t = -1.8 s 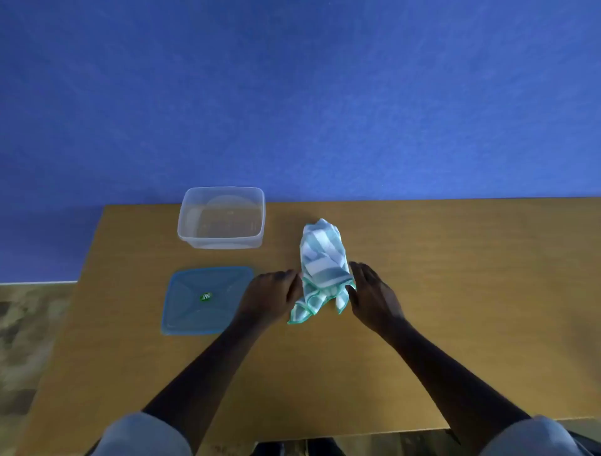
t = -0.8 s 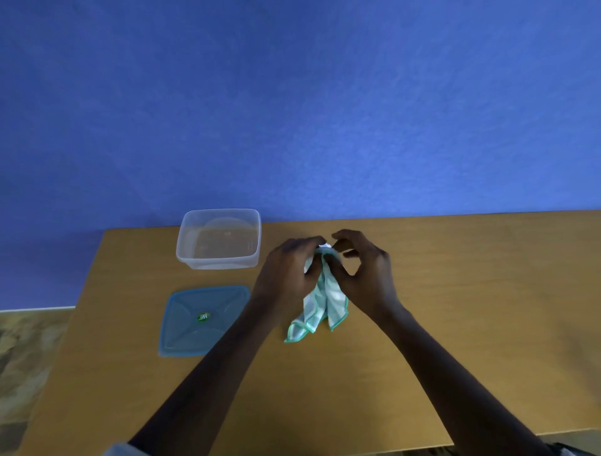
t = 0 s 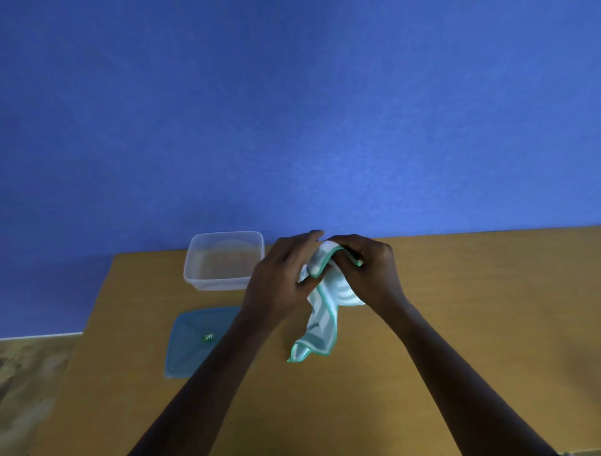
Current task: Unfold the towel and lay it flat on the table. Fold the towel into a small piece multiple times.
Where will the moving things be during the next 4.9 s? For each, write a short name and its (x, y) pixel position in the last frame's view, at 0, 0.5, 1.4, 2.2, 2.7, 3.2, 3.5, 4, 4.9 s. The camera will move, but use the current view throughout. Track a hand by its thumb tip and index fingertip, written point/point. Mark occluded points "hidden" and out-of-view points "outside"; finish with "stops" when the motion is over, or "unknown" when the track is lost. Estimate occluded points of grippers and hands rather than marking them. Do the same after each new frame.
green and white striped towel: (325, 296) (317, 286) (338, 258) (355, 183) (351, 232) (342, 314) (340, 331) (339, 325) (335, 325)
left hand: (320, 267)/(318, 232) (308, 226)/(307, 221) (245, 168)/(245, 160) (259, 109)/(261, 103) (259, 200)/(266, 198) (269, 279)/(273, 280) (272, 298)/(275, 296) (276, 289)/(280, 282) (283, 295)/(275, 273)
right hand: (337, 253)/(329, 241) (338, 247)/(341, 245) (439, 201)/(453, 199) (487, 115)/(477, 120) (452, 196)/(448, 197) (415, 276)/(416, 280) (402, 296)/(401, 301) (398, 278)/(395, 280) (384, 277)/(385, 281)

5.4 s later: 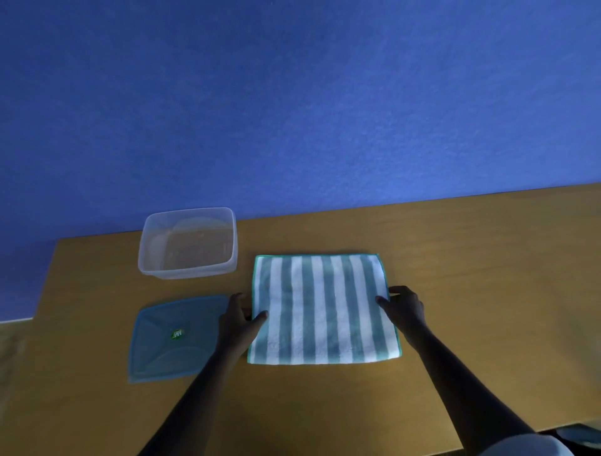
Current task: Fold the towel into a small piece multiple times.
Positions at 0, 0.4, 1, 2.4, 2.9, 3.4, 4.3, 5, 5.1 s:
green and white striped towel: (322, 308) (323, 309) (320, 321) (310, 301) (315, 302) (312, 301) (311, 304) (310, 281) (310, 278)
left hand: (267, 313)/(248, 298) (266, 341)/(248, 323) (257, 360)/(245, 332) (321, 356)/(295, 325) (293, 315)/(288, 287) (290, 334)/(281, 307) (268, 344)/(253, 336) (265, 313)/(263, 315) (265, 309)/(261, 312)
right hand: (377, 298)/(388, 292) (380, 339)/(395, 321) (385, 358)/(396, 336) (319, 298)/(315, 273) (327, 320)/(334, 295) (336, 317)/(333, 288) (361, 336)/(364, 311) (364, 307)/(359, 295) (365, 304)/(360, 292)

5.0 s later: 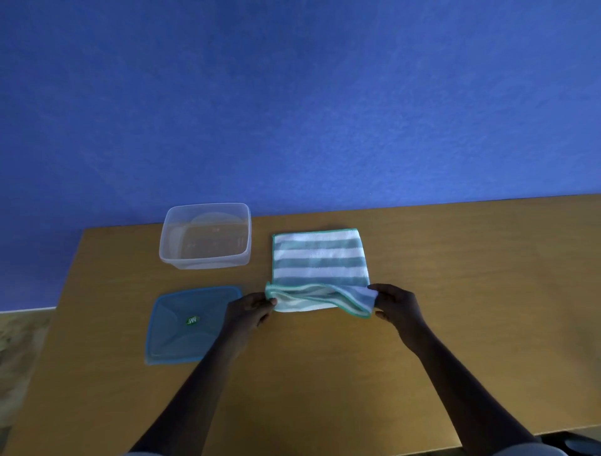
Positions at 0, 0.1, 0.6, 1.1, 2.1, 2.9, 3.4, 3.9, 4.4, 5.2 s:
green and white striped towel: (320, 275) (320, 272) (320, 284) (319, 274) (320, 274) (319, 274) (316, 282) (318, 291) stops
left hand: (276, 303)/(274, 305) (276, 299)/(272, 302) (275, 297)/(271, 300) (273, 263)/(270, 265) (283, 276)/(278, 253) (327, 310)/(323, 290) (302, 298)/(292, 277) (291, 307)/(279, 305) (296, 314)/(289, 315) (277, 321)/(298, 293)
right hand: (371, 301)/(367, 290) (372, 299)/(367, 288) (370, 294)/(369, 300) (365, 264)/(364, 268) (360, 271)/(356, 252) (343, 270)/(330, 252) (344, 296)/(343, 280) (356, 303)/(342, 282) (325, 314)/(330, 297) (341, 318)/(336, 310)

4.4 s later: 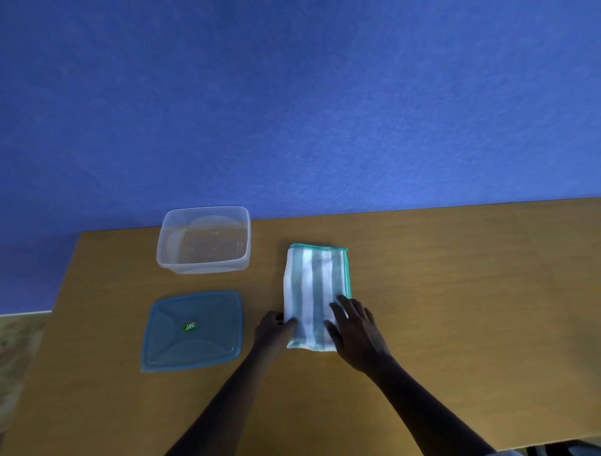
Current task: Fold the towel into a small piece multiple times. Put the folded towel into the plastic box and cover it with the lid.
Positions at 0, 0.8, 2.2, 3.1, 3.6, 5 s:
green and white striped towel: (316, 295) (319, 295) (320, 293) (290, 263) (213, 232) (215, 241)
left hand: (296, 321)/(289, 321) (277, 327)/(298, 298) (291, 288)/(285, 300) (264, 252)/(271, 251) (174, 215)/(175, 224) (197, 249)/(189, 229)
right hand: (326, 320)/(331, 303) (343, 325)/(337, 317) (345, 291)/(349, 305) (315, 253)/(310, 256) (242, 218)/(253, 219) (222, 245)/(232, 234)

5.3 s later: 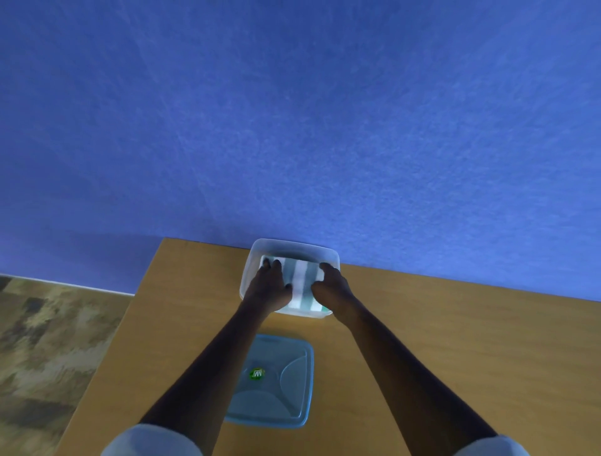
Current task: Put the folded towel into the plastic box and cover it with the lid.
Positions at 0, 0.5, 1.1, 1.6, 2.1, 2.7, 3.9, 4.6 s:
blue plastic lid: (263, 378) (263, 378) (261, 381) (283, 333) (294, 276) stops
left hand: (289, 283)/(274, 262) (254, 288)/(261, 278) (224, 360)/(207, 354) (228, 307)/(229, 307) (244, 256)/(250, 255) (245, 258)/(249, 255) (243, 257)/(245, 260) (245, 258)/(243, 244)
right hand: (317, 287)/(318, 265) (326, 297)/(327, 293) (299, 378)/(308, 370) (337, 329)/(341, 317) (346, 273)/(342, 278) (340, 272)/(339, 281) (338, 261)/(338, 248) (337, 264)/(337, 247)

